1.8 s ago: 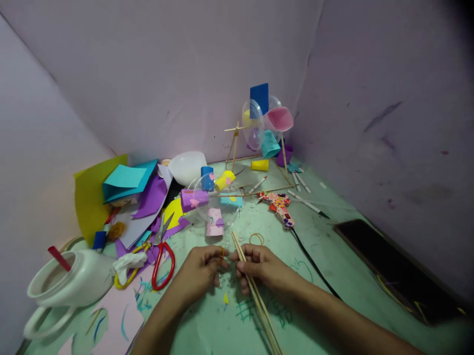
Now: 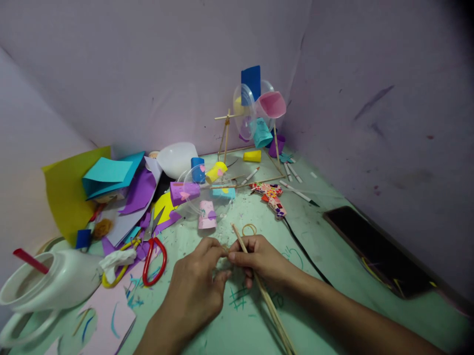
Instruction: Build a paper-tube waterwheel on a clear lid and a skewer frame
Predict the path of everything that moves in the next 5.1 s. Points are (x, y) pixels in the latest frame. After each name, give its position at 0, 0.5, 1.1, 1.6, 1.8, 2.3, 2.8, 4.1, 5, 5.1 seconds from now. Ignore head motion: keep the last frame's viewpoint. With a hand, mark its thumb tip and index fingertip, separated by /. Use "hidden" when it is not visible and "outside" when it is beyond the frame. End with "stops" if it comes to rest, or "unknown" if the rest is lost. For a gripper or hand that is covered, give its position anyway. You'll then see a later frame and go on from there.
pair of wooden skewers: (261, 288) (262, 295) (254, 279) (218, 232) (222, 236) (232, 246) (235, 251) (253, 270) (253, 256) (251, 271)
tan rubber band: (226, 251) (209, 257) hidden hidden hidden hidden hidden (260, 227) (246, 235) (239, 240)
left hand: (223, 267)/(231, 260) (214, 241)/(209, 239) (250, 275)/(244, 295) (206, 258)/(212, 266) (208, 260)/(214, 273) (222, 265)/(221, 280) (226, 267)/(227, 281) (236, 217)/(266, 196) (266, 331)/(283, 311) (232, 296)/(247, 290)
right hand: (226, 258)/(229, 260) (231, 241)/(219, 262) (242, 224)/(232, 234) (218, 224)/(217, 240) (222, 224)/(228, 243) (238, 230)/(228, 246) (241, 237)/(237, 256) (254, 238)/(262, 261) (252, 233)/(258, 256) (251, 233)/(259, 256)

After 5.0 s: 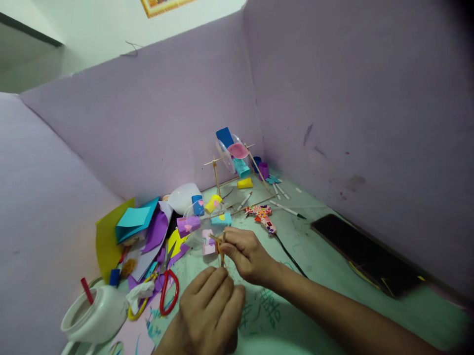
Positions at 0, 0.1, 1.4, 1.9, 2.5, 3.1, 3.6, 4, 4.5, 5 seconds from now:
pair of wooden skewers: (222, 259) (222, 270) (220, 270) (220, 271) (220, 271) (220, 272) (221, 277) (223, 271) stops
tan rubber band: (218, 247) (217, 252) (196, 254) (214, 226) (220, 239) (217, 240) (219, 239) (221, 238) (221, 241) (225, 235)
left hand: (230, 307)/(246, 297) (214, 292)/(223, 286) (199, 292)/(179, 260) (231, 230)/(227, 221) (245, 266)/(259, 242) (202, 240)/(188, 253) (233, 223)/(230, 235) (218, 252)/(222, 258) (218, 231)/(216, 236) (209, 252)/(220, 255)
right hand: (221, 244)/(227, 260) (221, 244)/(227, 260) (220, 244)/(224, 262) (220, 245)/(220, 264) (222, 243)/(232, 255) (221, 245)/(225, 261) (226, 244)/(238, 259) (222, 243)/(237, 259) (222, 250)/(228, 265) (222, 243)/(237, 257)

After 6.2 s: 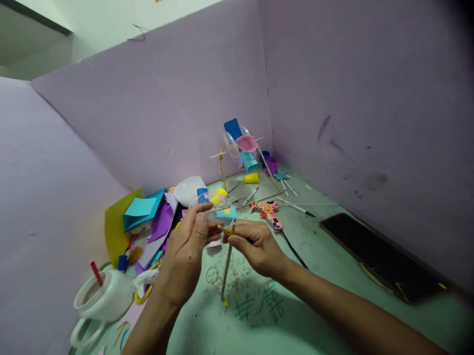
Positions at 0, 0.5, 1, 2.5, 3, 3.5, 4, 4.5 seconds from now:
pair of wooden skewers: (227, 264) (230, 246) (233, 229) (228, 265) (230, 246) (232, 229) (228, 265) (231, 261)
left hand: (204, 213)/(211, 206) (253, 268)/(259, 234) (246, 270)/(232, 242) (211, 227)/(211, 231) (228, 218)/(231, 228) (232, 254)/(241, 244) (216, 239)/(207, 235) (232, 251)/(225, 217)
right hand: (227, 236)/(231, 253) (226, 234)/(240, 252) (229, 235)/(240, 253) (228, 236)/(243, 253) (233, 235)/(241, 251) (229, 235)/(243, 252) (227, 237)/(243, 252) (227, 236)/(230, 250)

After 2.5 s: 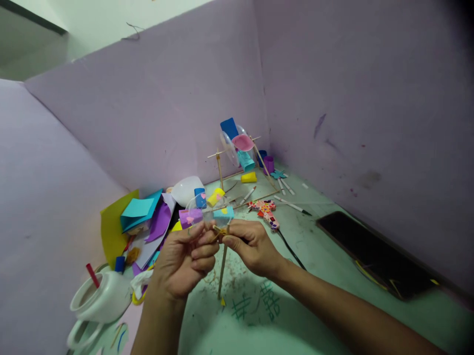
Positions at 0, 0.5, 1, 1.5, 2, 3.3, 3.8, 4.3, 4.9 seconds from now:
pair of wooden skewers: (223, 264) (225, 245) (227, 229) (223, 265) (226, 261) stops
tan rubber band: (221, 233) (222, 232) (223, 230) (221, 231) (226, 234) (225, 230) (230, 228) stops
left hand: (206, 227)/(206, 231) (222, 218)/(226, 227) (226, 253)/(236, 243) (211, 238)/(202, 235) (226, 250)/(218, 216) (217, 234)/(224, 235) (222, 232)/(232, 227) unknown
right hand: (223, 236)/(238, 253) (228, 234)/(236, 250) (224, 234)/(238, 251) (222, 236)/(238, 252) (222, 235)/(225, 249) (222, 237)/(221, 247) (223, 235)/(221, 246) (223, 237)/(227, 250) (223, 236)/(224, 248)

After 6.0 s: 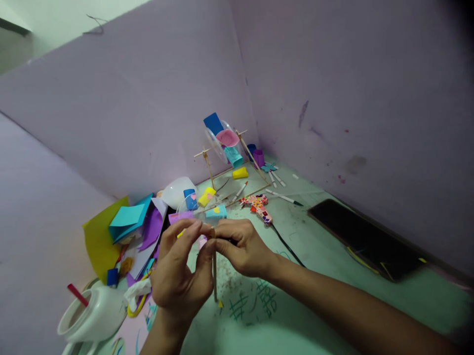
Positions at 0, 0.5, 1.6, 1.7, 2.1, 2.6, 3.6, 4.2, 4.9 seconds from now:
pair of wooden skewers: (215, 268) (214, 267) (214, 246) (215, 245) (219, 250) (215, 247) (215, 238) (218, 243) (216, 235)
tan rubber band: (211, 233) (212, 231) (217, 224) (217, 224) (217, 224) (216, 225) (219, 224) (221, 229) (217, 222)
left hand: (207, 239)/(201, 220) (201, 244)/(201, 232) (217, 260)/(224, 262) (216, 260)/(224, 263) (219, 261)/(226, 272) (214, 259)/(218, 275) (216, 256)/(222, 263) (218, 256)/(225, 265) (215, 264)/(218, 258)
right hand: (208, 241)/(211, 253) (206, 239)/(209, 251) (206, 236)/(209, 226) (204, 231)/(206, 224) (208, 228)/(209, 244) (206, 233)/(204, 237) (212, 223)/(204, 223) (213, 230)/(211, 237) (227, 235)/(222, 232)

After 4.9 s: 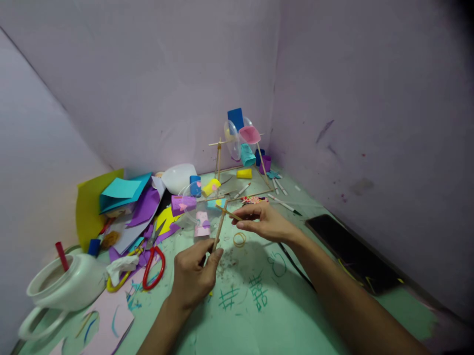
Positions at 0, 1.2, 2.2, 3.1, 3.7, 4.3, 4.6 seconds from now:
pair of wooden skewers: (221, 224) (218, 212) (214, 197) (231, 212) (233, 232) stops
tan rubber band: (224, 211) (220, 204) (213, 185) (232, 199) (237, 217) stops
left hand: (219, 250)/(221, 246) (194, 258)/(201, 246) (193, 249)/(198, 250) (215, 265)/(210, 275) (192, 258)/(201, 260) unknown
right hand: (235, 225)/(230, 222) (242, 234)/(241, 235) (238, 221)/(235, 230) (263, 199)/(261, 200) (236, 251)/(236, 257) (160, 257)/(151, 264) (157, 233)/(154, 235)

